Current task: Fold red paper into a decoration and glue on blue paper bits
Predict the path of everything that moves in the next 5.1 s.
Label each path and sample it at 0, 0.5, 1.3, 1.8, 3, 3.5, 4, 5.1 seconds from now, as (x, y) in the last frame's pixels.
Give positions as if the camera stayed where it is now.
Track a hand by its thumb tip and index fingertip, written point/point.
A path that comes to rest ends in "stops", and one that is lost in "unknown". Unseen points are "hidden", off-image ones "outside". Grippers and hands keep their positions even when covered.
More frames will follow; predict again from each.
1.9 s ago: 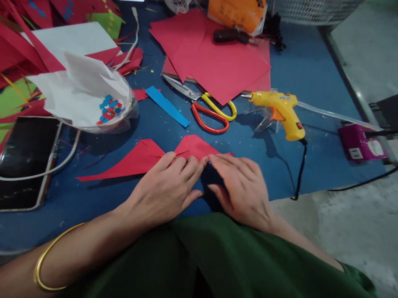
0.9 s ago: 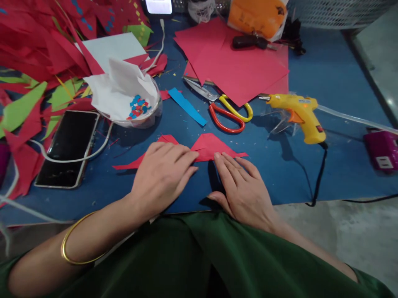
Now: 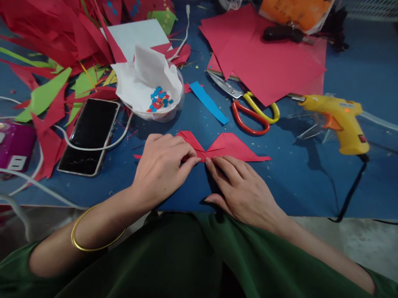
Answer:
left hand: (198, 156)/(192, 163) (189, 155)/(183, 162) (179, 155)/(171, 163) (173, 155)/(163, 162) (149, 156)/(139, 163) (173, 188)/(170, 163) (157, 189)/(157, 162) (202, 196)/(204, 164)
right hand: (204, 198)/(206, 161) (200, 200)/(200, 162) (190, 202)/(193, 163) (181, 201)/(183, 161) (179, 203)/(169, 159) (176, 203)/(171, 159) (180, 200)/(179, 160) (222, 196)/(231, 162)

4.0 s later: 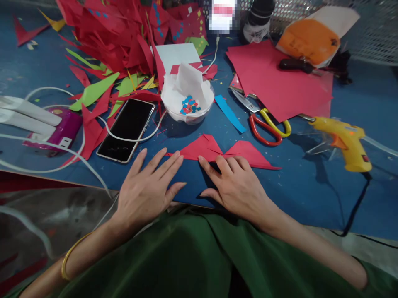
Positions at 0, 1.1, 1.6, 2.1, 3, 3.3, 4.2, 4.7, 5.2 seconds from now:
left hand: (179, 181)/(182, 156) (219, 192)/(222, 164) (220, 193)/(223, 165) (195, 187)/(195, 158) (213, 161)/(212, 161) (212, 161)/(212, 160) (216, 160)/(213, 161) (217, 156)/(212, 159) (215, 152)/(210, 156)
right hand: (199, 193)/(200, 158) (237, 193)/(247, 164) (267, 184)/(286, 159) (245, 174)/(237, 163) (234, 163)/(227, 159) (230, 163)/(225, 160) (228, 161)/(226, 163) (227, 158)/(227, 161) (228, 157)/(227, 159)

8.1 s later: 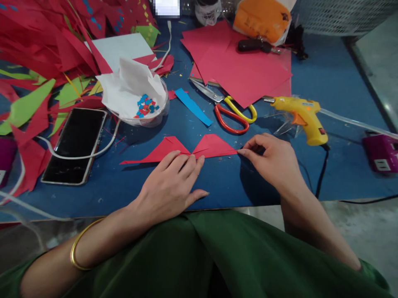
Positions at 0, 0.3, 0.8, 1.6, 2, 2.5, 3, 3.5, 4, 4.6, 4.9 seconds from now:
left hand: (206, 189)/(204, 159) (206, 189)/(204, 159) (194, 187)/(197, 164) (197, 185)/(198, 163) (179, 163)/(178, 158) (175, 155)/(169, 162) (166, 156)/(159, 163) (162, 157)/(155, 164) (143, 158)/(137, 166) (129, 168)/(137, 159) (146, 189)/(152, 164)
right hand: (239, 148)/(245, 152) (251, 149)/(253, 144) (196, 188)/(194, 162) (218, 179)/(219, 149) (199, 178)/(194, 157) (191, 182)/(187, 159) (185, 185)/(179, 161) (180, 185)/(170, 163) (176, 183)/(165, 163) (166, 182)/(151, 162) (167, 183)/(155, 160)

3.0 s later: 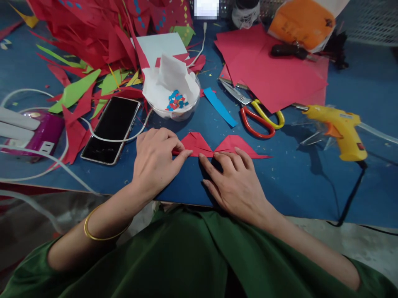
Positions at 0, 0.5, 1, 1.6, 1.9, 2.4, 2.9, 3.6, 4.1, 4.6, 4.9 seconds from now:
left hand: (189, 149)/(181, 155) (186, 149)/(178, 155) (168, 148)/(161, 154) (156, 154)/(163, 148) (168, 177)/(176, 155) (197, 183)/(192, 154) (193, 178)/(191, 153) (166, 175)/(155, 149) (221, 196)/(217, 163) (215, 189)/(217, 162) (218, 190)/(218, 162)
right hand: (205, 179)/(201, 156) (199, 178)/(193, 156) (196, 176)/(187, 155) (187, 174)/(175, 153) (188, 174)/(179, 151) (204, 179)/(201, 156) (252, 174)/(251, 154) (255, 173)/(255, 156) (253, 176)/(260, 151) (237, 181)/(246, 154) (254, 179)/(273, 150)

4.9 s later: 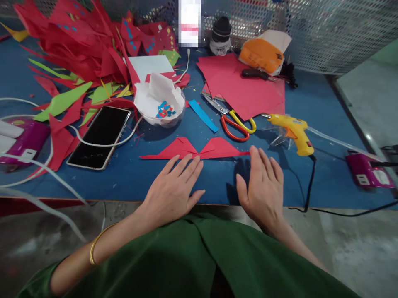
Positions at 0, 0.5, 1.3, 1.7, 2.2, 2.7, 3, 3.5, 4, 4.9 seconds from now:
yellow hot glue gun: (293, 127) (293, 127) (293, 127) (293, 126) (303, 116) (312, 130) (256, 152) (245, 168) (241, 168) (237, 170)
clear plastic glue gun stand: (280, 138) (280, 138) (280, 138) (280, 138) (282, 135) (265, 127) stops
left hand: (204, 188)/(204, 163) (195, 187)/(193, 161) (187, 163)/(191, 149) (196, 164)/(200, 158) (194, 163)/(196, 159) (193, 161)/(196, 163) (192, 165)/(196, 164) (187, 169)/(193, 167) stops
right hand: (234, 175)/(247, 149) (212, 182)/(215, 156) (227, 177)/(232, 154) (298, 142)/(304, 141) (295, 134)/(302, 136) (292, 143)/(291, 139) (247, 163)/(250, 161) (236, 174)/(234, 169) (229, 173)/(231, 164) (224, 176)/(226, 158)

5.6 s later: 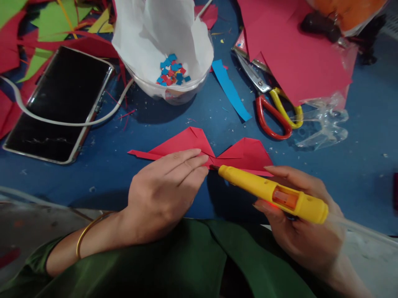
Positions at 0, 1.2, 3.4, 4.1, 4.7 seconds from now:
yellow hot glue gun: (281, 196) (292, 199) hidden (343, 123) (342, 124)
clear plastic glue gun stand: (323, 123) (323, 123) hidden (306, 133) (305, 134)
left hand: (200, 176)/(209, 172) (199, 174)/(205, 172) (212, 163)/(211, 163) (214, 176)/(222, 169) (216, 187)/(227, 165)
right hand: (255, 199)/(263, 171) (261, 200)/(274, 174) unknown

